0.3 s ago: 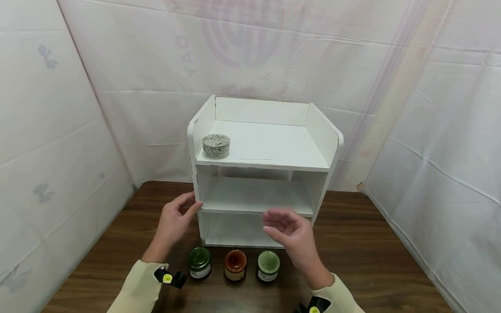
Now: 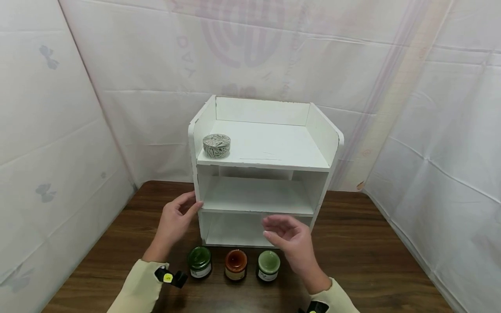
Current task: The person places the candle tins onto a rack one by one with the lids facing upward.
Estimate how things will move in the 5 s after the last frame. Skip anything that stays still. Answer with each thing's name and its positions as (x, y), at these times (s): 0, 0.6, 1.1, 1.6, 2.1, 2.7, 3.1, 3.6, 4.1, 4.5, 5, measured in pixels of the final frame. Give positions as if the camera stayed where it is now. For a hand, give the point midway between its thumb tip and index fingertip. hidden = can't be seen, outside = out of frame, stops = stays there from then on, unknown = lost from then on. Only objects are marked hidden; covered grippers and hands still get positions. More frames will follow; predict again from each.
right hand: (260, 228) (259, 239) (260, 246) (262, 251) (261, 257) (261, 260) (259, 264) (259, 265) (259, 264) (260, 263) (262, 261)

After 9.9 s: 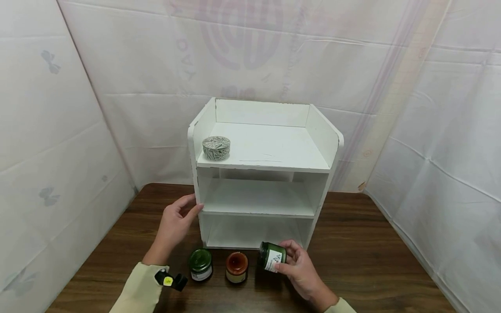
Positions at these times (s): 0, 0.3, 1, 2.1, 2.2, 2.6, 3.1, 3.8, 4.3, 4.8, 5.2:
green glass candle jar with pale wax, white label and black lid: (272, 257) (272, 256) (274, 256) (275, 252) (276, 251) (275, 251) (274, 250) (274, 248) (273, 249) (274, 247) (275, 244)
right hand: (269, 258) (267, 255) (267, 257) (271, 257) (272, 257) (270, 255) (269, 254) (269, 251) (266, 252) (268, 249) (267, 247)

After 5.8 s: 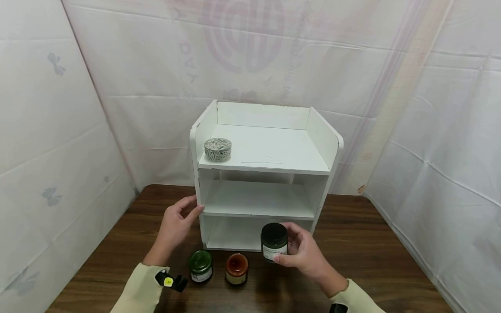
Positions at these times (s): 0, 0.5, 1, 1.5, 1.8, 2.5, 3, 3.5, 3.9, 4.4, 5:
green glass candle jar with pale wax, white label and black lid: (275, 243) (275, 240) (274, 238) (274, 236) (274, 233) (274, 228) (274, 221) (273, 211) (271, 205) (269, 195) (267, 183)
right hand: (268, 243) (267, 241) (266, 239) (266, 237) (266, 233) (266, 228) (266, 223) (264, 212) (263, 205) (260, 195) (258, 185)

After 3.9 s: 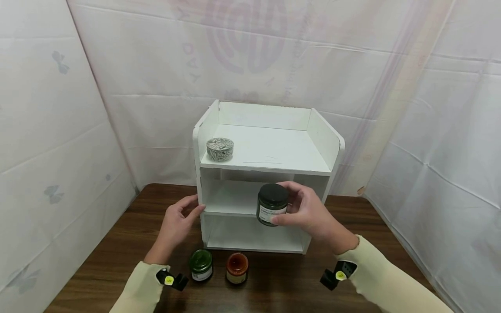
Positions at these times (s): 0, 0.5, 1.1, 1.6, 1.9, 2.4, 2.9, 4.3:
green glass candle jar with pale wax, white label and black lid: (272, 204) (271, 194) (269, 183) (266, 172) (264, 164) (261, 154) (257, 148) (255, 145)
right hand: (264, 205) (262, 195) (260, 184) (257, 173) (255, 165) (253, 154) (248, 149) (247, 145)

